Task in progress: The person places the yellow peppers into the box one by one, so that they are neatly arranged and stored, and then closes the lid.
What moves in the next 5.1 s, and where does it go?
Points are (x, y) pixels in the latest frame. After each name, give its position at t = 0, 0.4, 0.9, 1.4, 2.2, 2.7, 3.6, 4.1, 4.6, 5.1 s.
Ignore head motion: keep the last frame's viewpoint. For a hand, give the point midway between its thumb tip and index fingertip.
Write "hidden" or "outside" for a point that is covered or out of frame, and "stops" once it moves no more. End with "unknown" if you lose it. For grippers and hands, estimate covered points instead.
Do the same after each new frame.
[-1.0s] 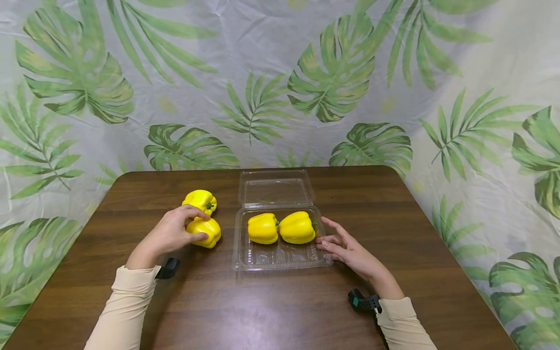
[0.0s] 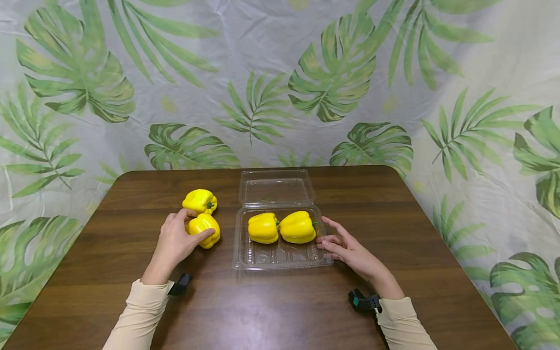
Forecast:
yellow bell pepper: (204, 230) (203, 231) (203, 232) (203, 232) (204, 233) (204, 231) (206, 224) (218, 223) (230, 224) (246, 230)
left hand: (209, 222) (207, 223) (206, 225) (205, 226) (210, 227) (209, 228) (212, 220) (225, 218) (237, 220) (252, 226)

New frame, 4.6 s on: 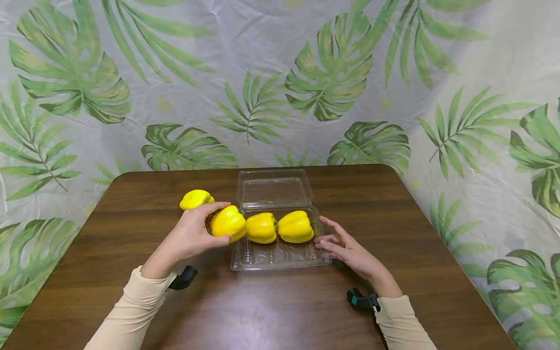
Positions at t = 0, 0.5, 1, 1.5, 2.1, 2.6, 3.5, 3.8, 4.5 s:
yellow bell pepper: (227, 225) (243, 230) (254, 241) (259, 247) (261, 248) stops
left hand: (235, 220) (250, 227) (261, 237) (266, 242) (267, 244) (267, 247) stops

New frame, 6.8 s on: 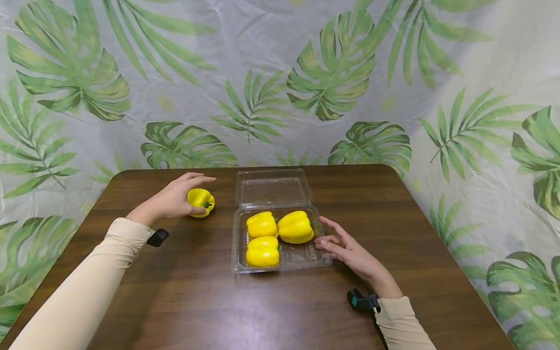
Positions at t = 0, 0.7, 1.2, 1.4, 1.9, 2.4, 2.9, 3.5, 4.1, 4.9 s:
yellow bell pepper: (199, 202) (199, 203) (198, 204) (197, 205) (197, 207) (199, 208) (209, 205) (222, 201) (235, 203) (261, 209)
left hand: (216, 195) (210, 201) (208, 200) (208, 201) (207, 203) (209, 203) (218, 199) (231, 196) (244, 198) (270, 204)

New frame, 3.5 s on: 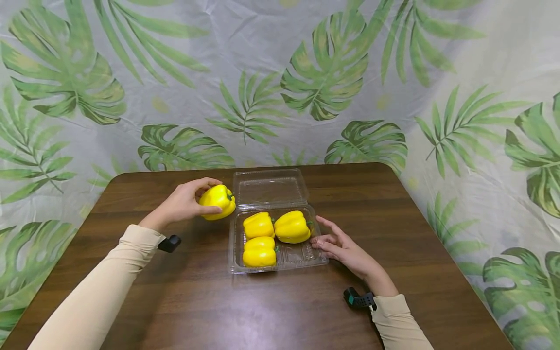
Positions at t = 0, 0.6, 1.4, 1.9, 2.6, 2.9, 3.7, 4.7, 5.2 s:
yellow bell pepper: (217, 202) (230, 205) (255, 209) (274, 216) (297, 231) (298, 237) (295, 244) stops
left hand: (227, 197) (240, 199) (265, 205) (287, 212) (310, 228) (313, 234) (309, 242) (305, 242) (306, 246)

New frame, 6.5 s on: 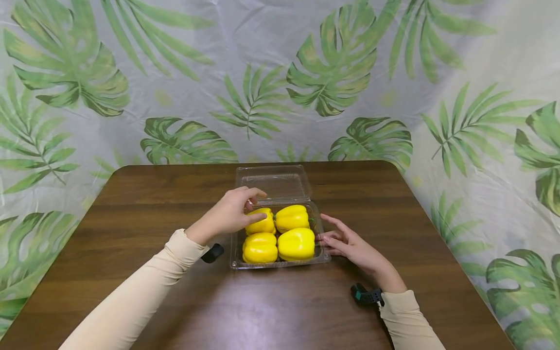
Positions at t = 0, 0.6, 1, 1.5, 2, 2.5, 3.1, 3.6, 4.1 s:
clear plastic clamshell box: (277, 216) (277, 216) (277, 216) (277, 216) (275, 216) (274, 212) (275, 204) stops
left hand: (271, 207) (241, 196) (240, 199) (243, 202) (242, 204) (242, 201) (239, 189) (237, 181) (233, 174)
right hand: (327, 225) (329, 212) (323, 203) (318, 202) (316, 202) (314, 196) (314, 184) (316, 177) (318, 174)

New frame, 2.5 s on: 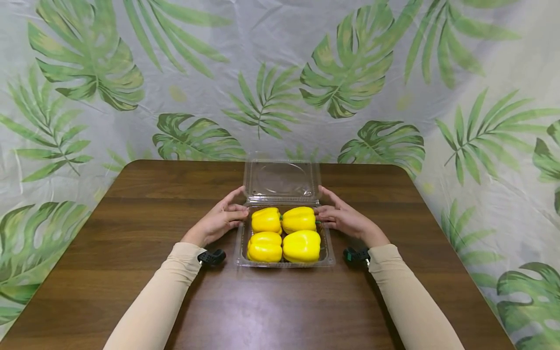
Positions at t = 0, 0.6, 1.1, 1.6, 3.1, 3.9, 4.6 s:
clear plastic clamshell box: (283, 212) (283, 204) (284, 203) (283, 206) (284, 229) stops
left hand: (251, 199) (249, 187) (247, 180) (244, 173) (236, 222) (237, 248) (241, 246)
right hand: (323, 198) (323, 186) (326, 178) (328, 175) (340, 219) (333, 242) (330, 242)

